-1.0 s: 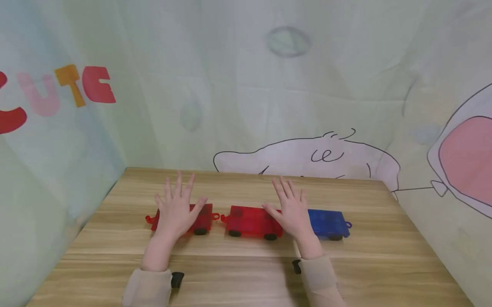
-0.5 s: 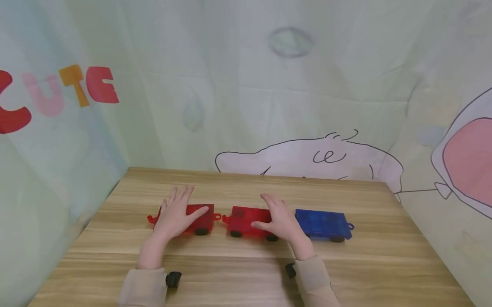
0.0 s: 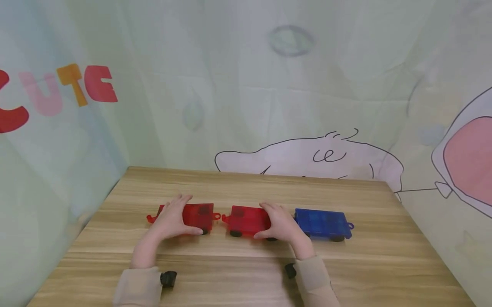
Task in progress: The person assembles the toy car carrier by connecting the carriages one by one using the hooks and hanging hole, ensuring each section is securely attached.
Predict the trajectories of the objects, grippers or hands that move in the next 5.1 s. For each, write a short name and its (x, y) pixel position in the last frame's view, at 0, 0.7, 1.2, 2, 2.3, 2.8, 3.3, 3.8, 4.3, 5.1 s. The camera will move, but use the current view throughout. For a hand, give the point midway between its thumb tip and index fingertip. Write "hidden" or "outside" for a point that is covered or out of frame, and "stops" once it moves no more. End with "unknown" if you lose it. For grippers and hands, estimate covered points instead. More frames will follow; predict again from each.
left hand: (189, 211) (188, 214) (188, 213) (191, 213) (191, 213) (191, 213) (192, 214) (191, 215) (191, 217) (216, 208)

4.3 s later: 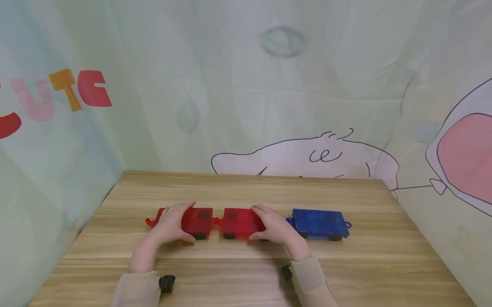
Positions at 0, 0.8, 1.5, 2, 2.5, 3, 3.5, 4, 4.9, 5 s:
left hand: (189, 220) (214, 211) (234, 208) (240, 216) (242, 220) stops
right hand: (242, 220) (282, 212) (307, 218) (306, 222) stops

